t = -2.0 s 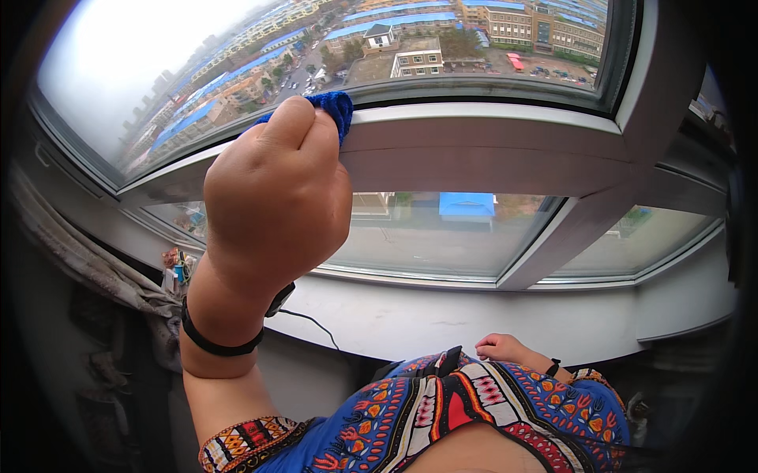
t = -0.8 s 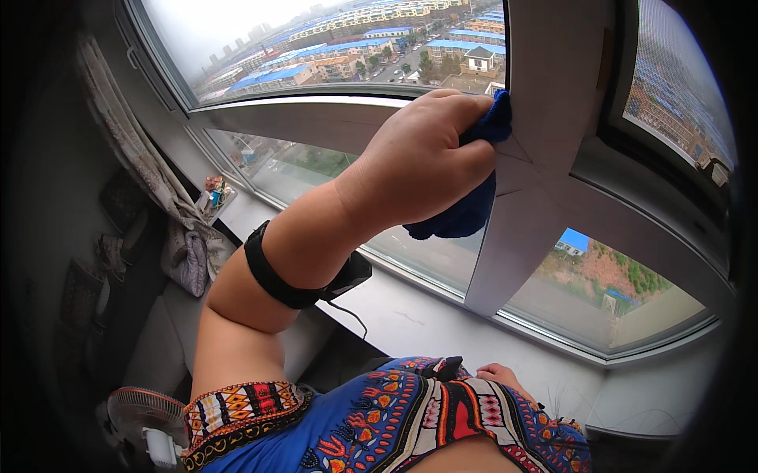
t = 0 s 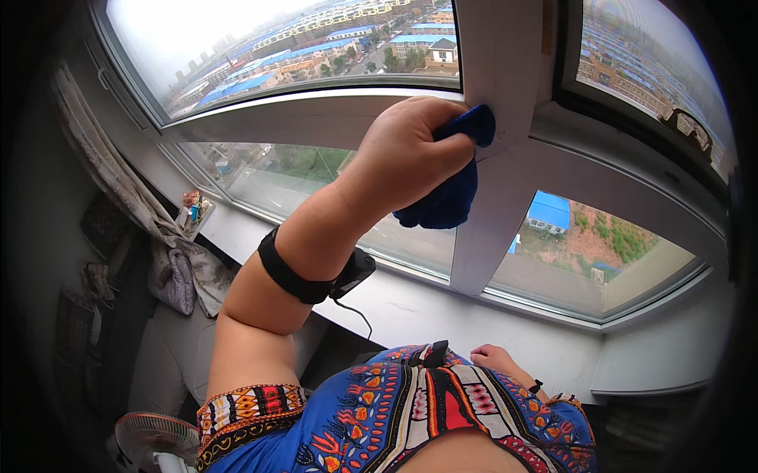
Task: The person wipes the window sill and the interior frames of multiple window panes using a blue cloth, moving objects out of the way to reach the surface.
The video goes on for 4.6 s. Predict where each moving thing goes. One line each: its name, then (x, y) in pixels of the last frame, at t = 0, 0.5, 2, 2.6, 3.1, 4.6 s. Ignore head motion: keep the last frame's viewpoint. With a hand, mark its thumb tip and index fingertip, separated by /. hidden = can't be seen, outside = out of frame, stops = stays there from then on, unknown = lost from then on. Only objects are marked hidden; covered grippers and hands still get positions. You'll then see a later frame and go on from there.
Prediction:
blue cloth: (455, 183) (412, 133) (402, 167) (406, 146) (493, 149) (555, 347)
left hand: (463, 135)/(464, 126) (407, 112)/(414, 81) (403, 123)/(411, 104) (402, 101)/(396, 90) (489, 142)/(485, 130) (584, 325)/(587, 317)
right hand: (474, 357)/(474, 357) (480, 374)/(479, 375) (479, 365)/(480, 365) (484, 380)/(484, 381) (474, 371)/(475, 371) unknown

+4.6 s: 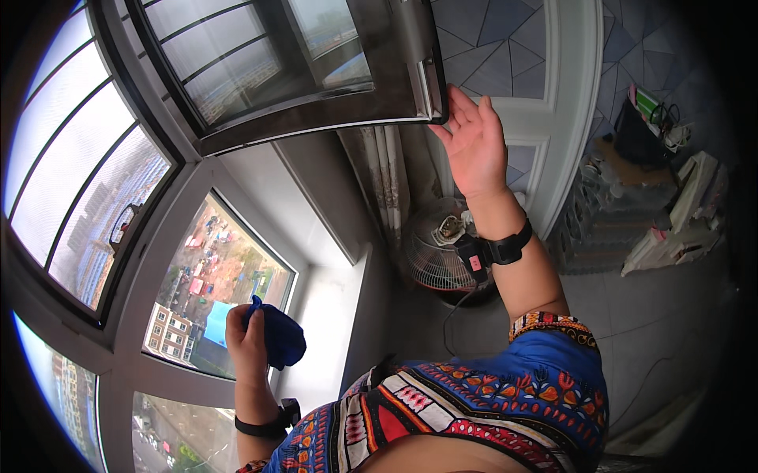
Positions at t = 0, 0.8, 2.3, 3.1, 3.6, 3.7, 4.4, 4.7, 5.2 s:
blue cloth: (280, 333) (294, 337) (287, 276) (242, 171) (238, 171) (235, 171) (193, 231) (179, 317) (189, 360)
hinged window sash: (308, 53) (268, 139) (120, 229) (120, 229) (124, 248) (123, 250) (129, 271) (130, 262) (126, 246)
left hand: (257, 311)/(254, 308) (271, 315)/(267, 311) (270, 301)/(260, 285) (151, 425)/(132, 410) (137, 395)/(129, 379) (139, 398)/(132, 381) (143, 386)/(145, 374) (144, 398)/(134, 376) (138, 388)/(125, 369)
right hand: (486, 98)/(446, 86) (332, 251)/(331, 201) (303, 247)/(296, 261) (227, 157)/(238, 153) (214, 162)/(213, 147) (212, 160)/(214, 145) (176, 227)/(168, 213) (161, 311)/(140, 292) (168, 350)/(152, 339)

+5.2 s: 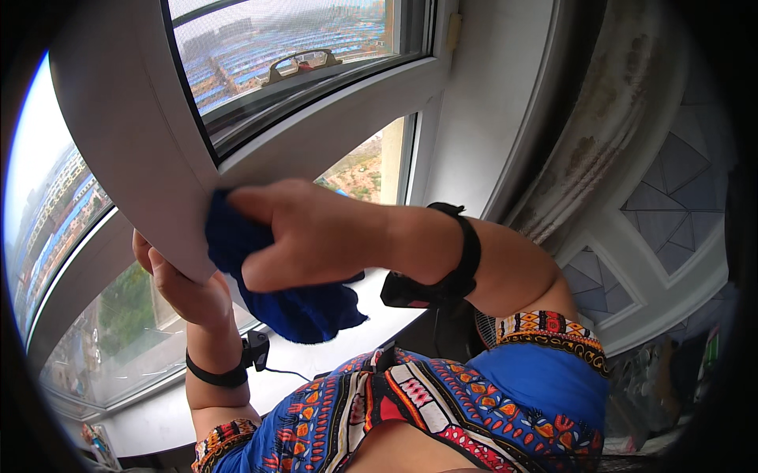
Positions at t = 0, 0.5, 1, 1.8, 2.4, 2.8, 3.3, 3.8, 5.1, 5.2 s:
blue cloth: (278, 290) (456, 109) (446, 123) (227, 159) (437, 112) (443, 111) (460, 77) (447, 107) (398, 143) (412, 158)
hinged window sash: (267, 77) (256, 95) (252, 110) (267, 44) (287, 30) (288, 28) (287, 34) (295, 59) (344, 53) (393, 87)
left hand: (155, 248)/(154, 212) (154, 256)/(155, 221) (155, 266)/(165, 239) (149, 260)/(147, 225) (153, 275)/(139, 240) (176, 266)/(148, 241) (149, 284)/(138, 247) (171, 263)/(153, 241) (245, 244)/(232, 207) (307, 273)/(285, 216)
right hand: (258, 259)/(236, 222) (455, 63)/(452, 53) (437, 75)/(437, 67) (240, 222)/(251, 182) (430, 71)/(435, 63) (440, 68)/(448, 62) (456, 37)/(460, 33) (453, 68)/(453, 63) (415, 122)/(417, 115) (415, 141)/(411, 139)

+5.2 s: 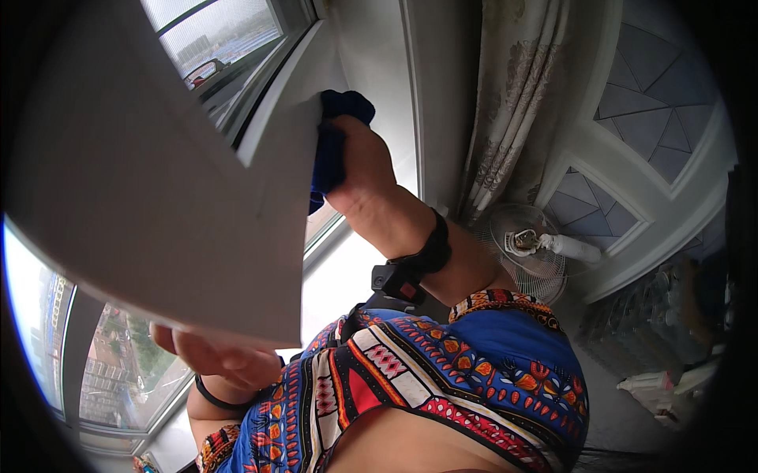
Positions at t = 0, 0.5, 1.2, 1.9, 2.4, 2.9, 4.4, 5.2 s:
blue cloth: (329, 140) (586, 309) (531, 179) (437, 168) (384, 121) (385, 124) (383, 90) (389, 83)
hinged window sash: (207, 101) hidden (660, 87) (637, 45) stops
left hand: (233, 338)/(186, 291) (456, 400)/(504, 399) (394, 344)/(409, 331) (324, 339)/(323, 324) (326, 347)/(325, 331) (311, 325)/(314, 312) (164, 340)/(137, 331) (169, 337)/(143, 324)
right hand: (326, 119)/(321, 118) (651, 277)/(636, 252) (587, 157)/(566, 137) (463, 137)/(461, 124) (372, 83)/(382, 74) (374, 95)/(387, 88) (374, 99)/(384, 81) (379, 92)/(393, 83)

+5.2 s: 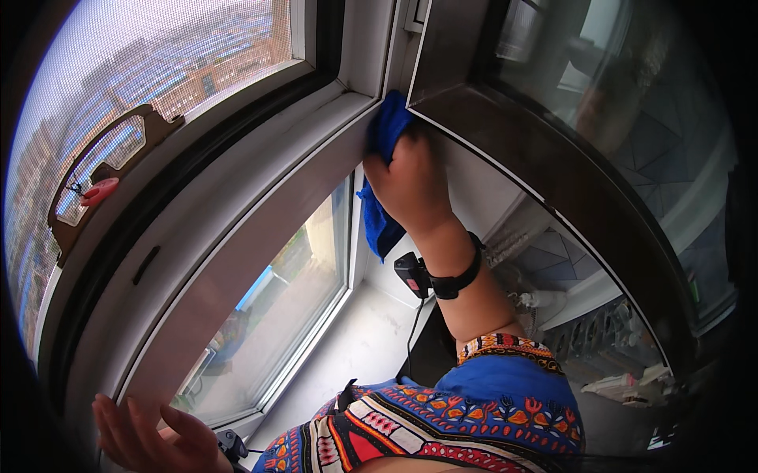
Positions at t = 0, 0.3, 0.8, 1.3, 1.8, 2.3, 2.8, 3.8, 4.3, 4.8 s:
blue cloth: (381, 148) (369, 163) (395, 191) (398, 161) (432, 147) (420, 150) (432, 142) (298, 257) (390, 314) (386, 331)
left hand: (152, 407)/(123, 392) (157, 379)/(135, 358) (214, 365)/(198, 340) (216, 364)/(202, 344) (227, 366)/(215, 352) (236, 372)/(218, 353) (220, 387)/(209, 374) (198, 344)/(186, 333) (194, 353)/(179, 333) (363, 384)/(352, 345)
right hand: (371, 155)/(385, 148) (367, 165)/(378, 156) (378, 133)/(371, 124) (400, 125)/(384, 114) (412, 109)/(395, 93) (398, 112)/(387, 110) (404, 98)/(394, 92) (286, 219)/(254, 194) (402, 284)/(376, 249) (401, 299)/(378, 280)

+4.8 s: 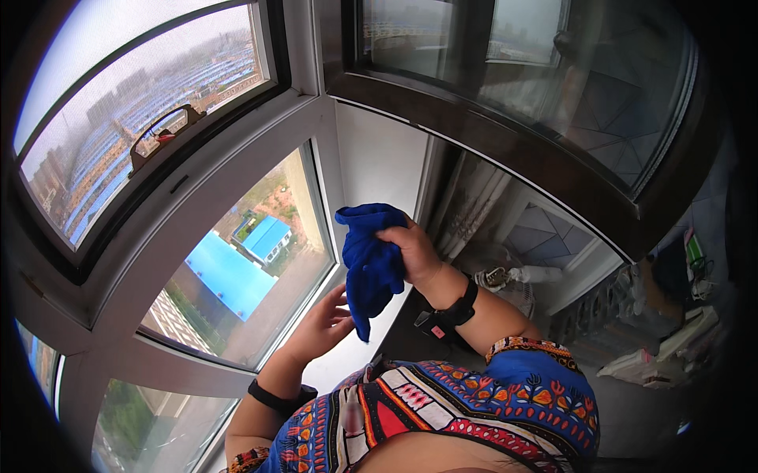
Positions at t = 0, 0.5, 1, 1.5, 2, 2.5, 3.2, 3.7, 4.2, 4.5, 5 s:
blue cloth: (371, 260) (373, 248) (364, 139) (359, 144) (362, 121) (366, 154) (361, 121) (359, 118) (385, 170) (391, 185) (368, 130)
left hand: (356, 320)/(349, 286) (357, 302)/(361, 282) (355, 292)/(348, 278) (344, 305)/(336, 292) (341, 316)/(331, 304) (354, 315)/(341, 299) (356, 331)/(343, 314) (363, 328)/(351, 310) (376, 332)/(363, 316) (384, 346)/(372, 331) (375, 349)/(364, 333)
right hand: (382, 231)/(364, 217) (383, 221)/(366, 207) (374, 124)/(369, 115) (362, 136)/(363, 130) (369, 132)/(369, 114) (375, 154)/(369, 147) (366, 126)/(367, 106) (370, 125)/(364, 108) (391, 165)/(389, 151) (399, 183)/(395, 175) (370, 136)/(371, 136)

